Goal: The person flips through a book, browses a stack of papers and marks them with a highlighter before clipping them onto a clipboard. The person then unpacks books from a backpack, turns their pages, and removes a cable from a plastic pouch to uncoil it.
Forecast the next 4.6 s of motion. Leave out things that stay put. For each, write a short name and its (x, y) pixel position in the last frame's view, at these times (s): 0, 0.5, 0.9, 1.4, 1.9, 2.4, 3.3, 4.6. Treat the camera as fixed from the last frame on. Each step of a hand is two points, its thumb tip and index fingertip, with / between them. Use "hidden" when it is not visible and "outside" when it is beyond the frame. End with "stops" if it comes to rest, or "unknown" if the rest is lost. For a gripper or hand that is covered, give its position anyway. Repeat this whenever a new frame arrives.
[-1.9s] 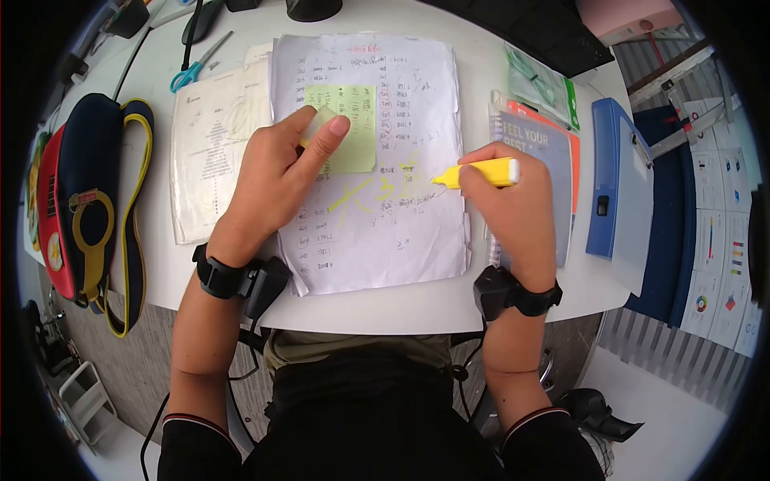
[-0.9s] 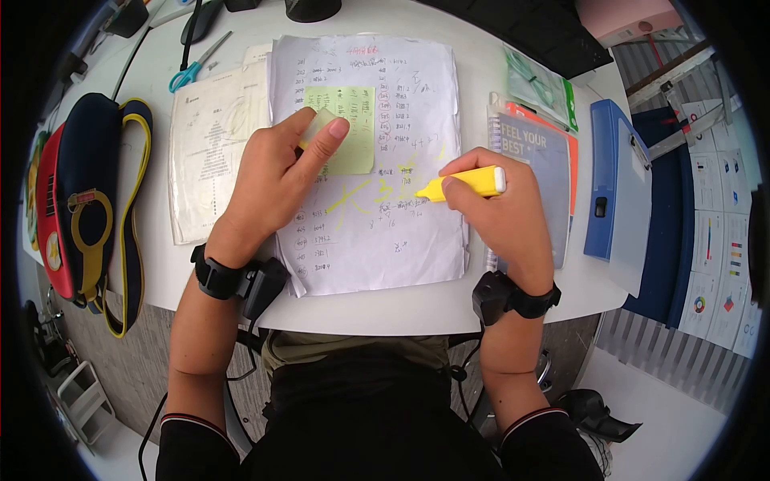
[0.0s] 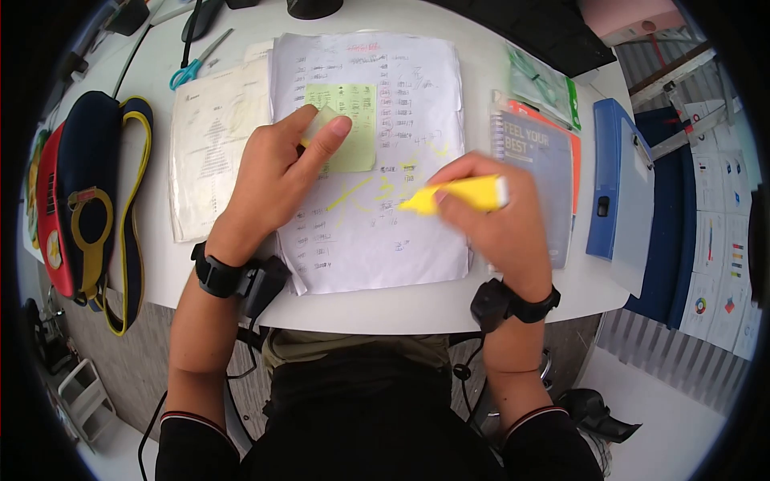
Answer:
yellow highlighter: (457, 196) (387, 266) (415, 247) (425, 239) (500, 204) (465, 212) (463, 216) (486, 201)
right hand: (447, 191)/(446, 181) (377, 271)/(376, 257) (403, 258)/(402, 245) (418, 250)/(418, 236) (490, 203)/(487, 191) (452, 218)/(455, 205) (452, 222)/(453, 212) (477, 205)/(479, 201)

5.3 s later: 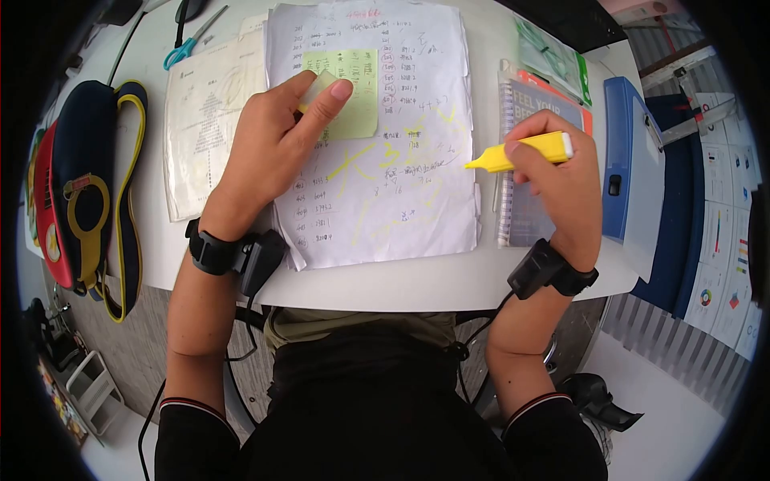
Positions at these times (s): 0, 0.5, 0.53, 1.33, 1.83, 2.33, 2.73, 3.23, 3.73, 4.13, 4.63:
yellow highlighter: (522, 153) (509, 151) (508, 152) (505, 158) (511, 157) (527, 167) (466, 201) (482, 197) (486, 178) (512, 122) (461, 124)
translucent highlighter cap: (316, 90) (316, 89) (316, 89) (317, 89) (317, 89) (317, 89) (318, 90) (317, 91) (315, 92) (314, 94) (354, 129)
left hand: (347, 87)/(307, 127) (348, 87)/(309, 126) (348, 87)/(309, 126) (349, 88)/(307, 126) (349, 87)/(308, 126) (349, 88)/(307, 127) (349, 86)/(309, 126) (348, 88)/(309, 126) (348, 89)/(307, 126) (351, 93)/(322, 114) (381, 154)/(370, 114)
right hand: (505, 152)/(506, 147) (498, 149)/(499, 145) (497, 149)/(498, 145) (496, 156)/(497, 153) (498, 160)/(499, 157) (512, 163)/(513, 159) (451, 215)/(455, 207) (468, 205)/(470, 199) (471, 191)/(475, 188) (538, 114)/(510, 109) (485, 118)/(468, 106)

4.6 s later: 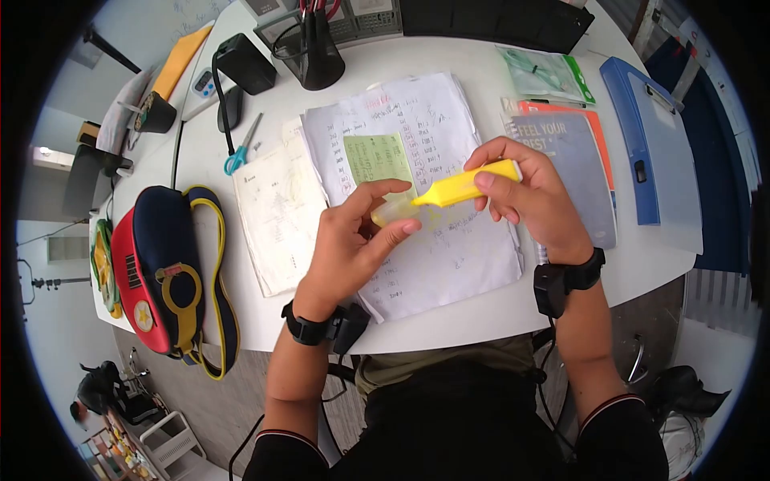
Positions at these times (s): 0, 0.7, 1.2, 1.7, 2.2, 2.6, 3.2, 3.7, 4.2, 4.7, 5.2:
yellow highlighter: (467, 185) (432, 210) (497, 139) (499, 155) (491, 156) (493, 154) (488, 160) (484, 166) hidden hidden hidden
translucent highlighter cap: (393, 209) (380, 218) (490, 88) (482, 127) (475, 128) (476, 128) (473, 135) (470, 141) hidden hidden hidden
stack of papers with green sticky note: (409, 190) (409, 190) (409, 190) (409, 190) (407, 194) (417, 196) (359, 152) (327, 137) (391, 174) (418, 171) (441, 163)
left hand: (417, 224)/(402, 193) (368, 192)/(395, 210) (281, 163)/(286, 153) (287, 164)/(289, 152) (345, 176)/(350, 166) (355, 201)/(358, 177) (267, 175)/(279, 151) (254, 173)/(278, 151) (301, 181)/(311, 162) (335, 184)/(339, 161) (308, 166)/(328, 139)
right hand: (482, 176)/(469, 168) (442, 215)/(436, 199) (505, 149)/(498, 131) (494, 170)/(505, 161) (484, 173)/(498, 161) (482, 165)/(492, 154) (503, 161)/(506, 134) (486, 181)/(486, 160) (467, 152)/(463, 139) (458, 155)/(449, 134) (499, 156)/(484, 130)

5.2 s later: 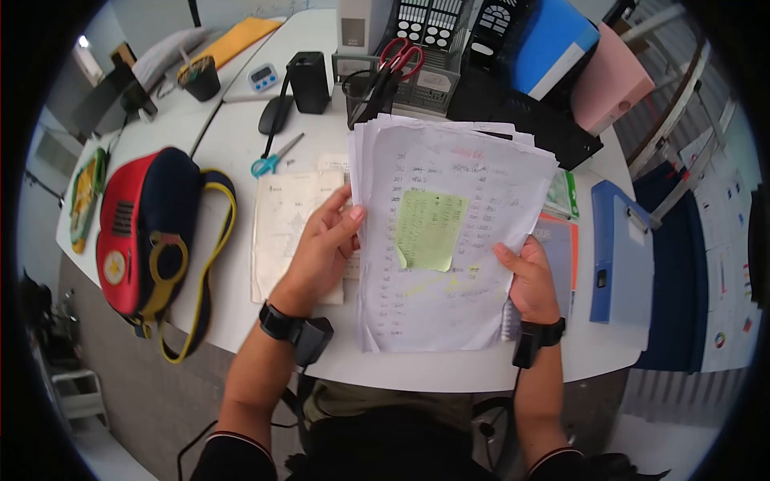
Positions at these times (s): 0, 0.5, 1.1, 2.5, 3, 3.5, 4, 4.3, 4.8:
stack of papers with green sticky note: (448, 238) (448, 244) (449, 249) (453, 248) (459, 249) (456, 252) stops
left hand: (359, 206)/(375, 189) (368, 219)/(365, 188) (381, 240)/(362, 181) (382, 253)/(395, 246) (366, 229)/(388, 202) (384, 235)/(378, 189) (374, 236)/(389, 227) (376, 231)/(392, 226) (396, 243)/(394, 214)
right hand: (498, 246)/(492, 223) (505, 256)/(496, 227) (502, 261)/(494, 230) (514, 246)/(526, 204) (513, 254)/(509, 253) (514, 258)/(509, 255) (505, 253)/(511, 216) (504, 253)/(518, 212) (503, 254)/(521, 210)

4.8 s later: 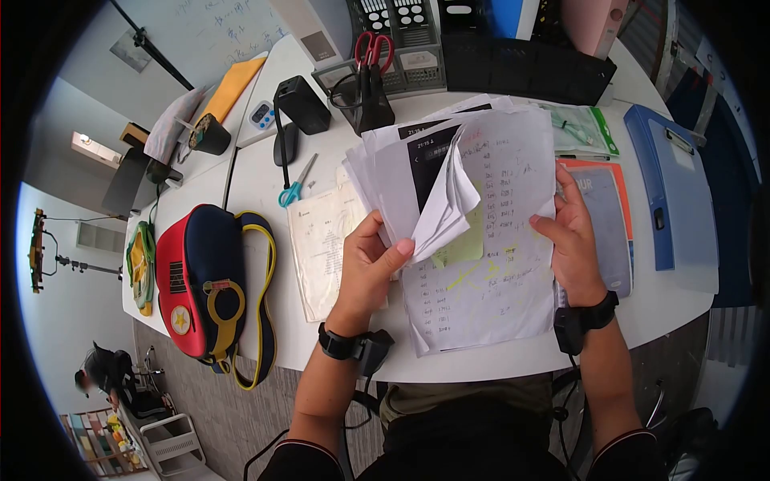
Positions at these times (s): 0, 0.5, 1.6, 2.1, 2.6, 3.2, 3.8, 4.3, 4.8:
left hand: (410, 240)/(407, 210) (401, 238)/(404, 218) (418, 252)/(422, 221) (417, 256)/(425, 240) (421, 257)/(423, 238) (380, 282)/(426, 239) (407, 276)/(427, 243) (412, 239)/(400, 204) (408, 252)/(418, 220)
right hand: (536, 220)/(545, 165) (535, 220)/(544, 166) (536, 220)/(546, 166) (535, 219)/(553, 157) (539, 217)/(542, 197) (556, 209)/(549, 211) (557, 207)/(547, 211) (538, 218)/(538, 181) (539, 217)/(555, 159)

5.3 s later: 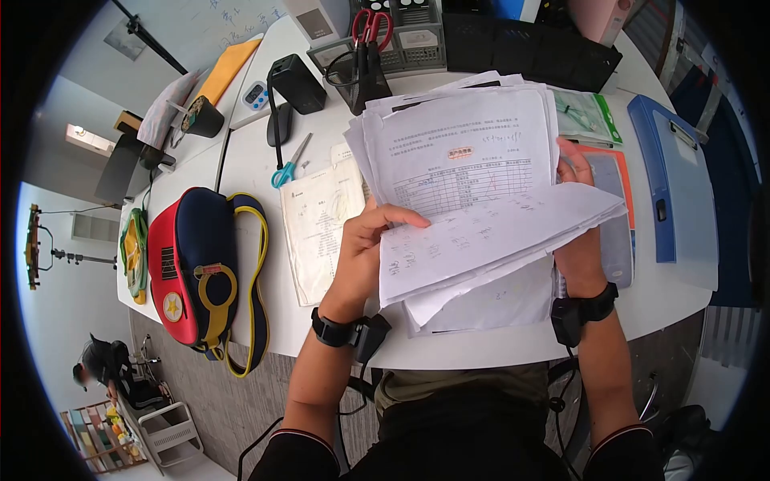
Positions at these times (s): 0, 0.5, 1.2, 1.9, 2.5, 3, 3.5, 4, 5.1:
stack of papers with green sticky note: (473, 212) (473, 212) (478, 219) (475, 220) (471, 222) (471, 221) (470, 227) (457, 214) (502, 136)
left hand: (410, 243)/(425, 231) (393, 233)/(417, 212) (367, 207)/(405, 199) (380, 205)/(410, 205) (390, 204)/(414, 194) (385, 202)/(401, 182) (404, 209)/(398, 179) (388, 210)/(404, 188) (430, 264)/(427, 216)
right hand: (540, 190)/(556, 145) (543, 202)/(546, 194) (544, 200)/(539, 173) (546, 194)/(535, 168) (556, 179)/(536, 163) (549, 183)/(534, 165) (542, 184)/(545, 148) (522, 212)/(520, 185) (518, 215)/(524, 172)

